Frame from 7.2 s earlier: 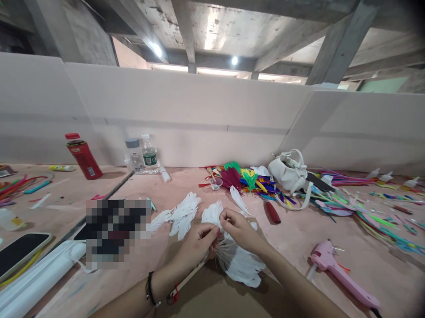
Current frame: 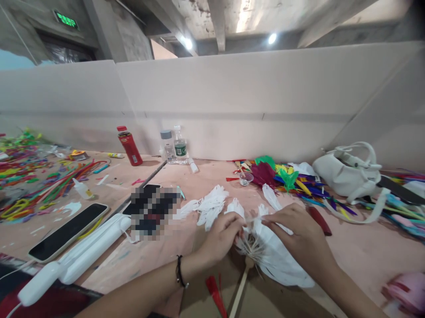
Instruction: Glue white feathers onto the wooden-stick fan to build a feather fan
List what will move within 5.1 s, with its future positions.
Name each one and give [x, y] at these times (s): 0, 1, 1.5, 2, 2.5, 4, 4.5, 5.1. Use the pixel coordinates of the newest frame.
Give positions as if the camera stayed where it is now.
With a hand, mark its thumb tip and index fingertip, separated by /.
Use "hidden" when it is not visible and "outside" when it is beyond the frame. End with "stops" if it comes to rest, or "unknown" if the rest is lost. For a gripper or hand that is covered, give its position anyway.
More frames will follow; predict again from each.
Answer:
white feather fan with wooden handle and red tassel: [256, 247] [254, 246] [254, 246] [254, 247] [259, 233] [261, 243] [259, 243] [259, 247]
broad white feather: [270, 196] [273, 195] [275, 196] [285, 196] [290, 194] [274, 208] [270, 210] [272, 203]
right hand: [266, 220]/[264, 221] [279, 205]/[280, 207] [275, 207]/[276, 213] [277, 204]/[278, 208] [277, 204]/[275, 205] [262, 223]/[264, 223] [262, 222]/[266, 222] [270, 215]/[276, 210]

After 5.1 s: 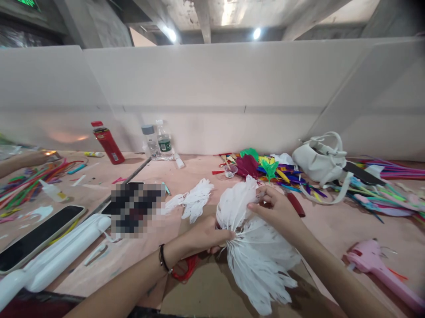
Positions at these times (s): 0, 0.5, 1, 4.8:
white feather fan with wooden handle and red tassel: [240, 235] [241, 233] [231, 222] [224, 201]
left hand: [233, 236]/[228, 240] [234, 233]/[233, 235] [235, 220]/[230, 213] [223, 203]/[218, 219]
right hand: [249, 204]/[255, 199] [255, 193]/[258, 188] [246, 226]/[232, 222] [251, 206]/[248, 195]

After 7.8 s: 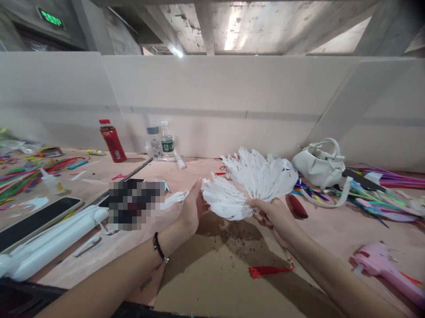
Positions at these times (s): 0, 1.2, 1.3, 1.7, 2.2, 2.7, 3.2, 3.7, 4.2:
right hand: [247, 200]/[257, 207] [249, 193]/[253, 198] [249, 194]/[252, 197] [250, 194]/[258, 206] [244, 201]/[247, 212] [248, 203]/[257, 216] [244, 202]/[250, 208] unknown

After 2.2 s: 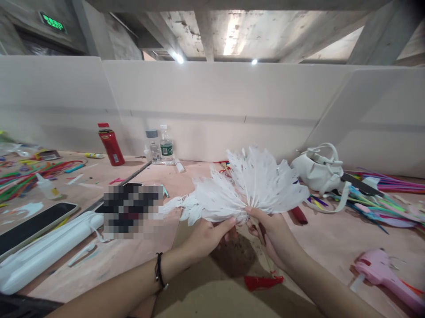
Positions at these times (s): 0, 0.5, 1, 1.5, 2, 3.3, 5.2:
white feather fan with wooden handle and red tassel: [248, 202] [251, 203] [249, 203] [245, 203] [249, 206] [232, 223] [231, 222]
small white feather: hidden hidden hidden hidden hidden [189, 177] [217, 202]
left hand: [236, 217]/[235, 235] [238, 222]/[235, 243] [238, 224]/[235, 241] [242, 225]/[237, 235] [243, 231]/[240, 238] [183, 187]/[183, 188] [219, 205]/[214, 209]
right hand: [244, 208]/[247, 219] [248, 210]/[257, 223] [244, 208]/[250, 215] unknown

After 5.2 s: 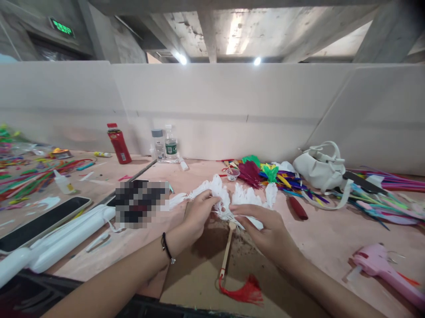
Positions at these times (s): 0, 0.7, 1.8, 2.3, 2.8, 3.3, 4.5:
left hand: [221, 199]/[216, 203] [204, 193]/[205, 183] [243, 217]/[243, 224] [238, 209]/[233, 210] [236, 206]/[231, 209] [236, 211]/[233, 216] unknown
right hand: [239, 217]/[232, 214] [246, 197]/[244, 205] [238, 208]/[240, 216] [242, 205]/[243, 207] [237, 216]/[235, 216] [241, 218]/[239, 220] [242, 212]/[238, 214]

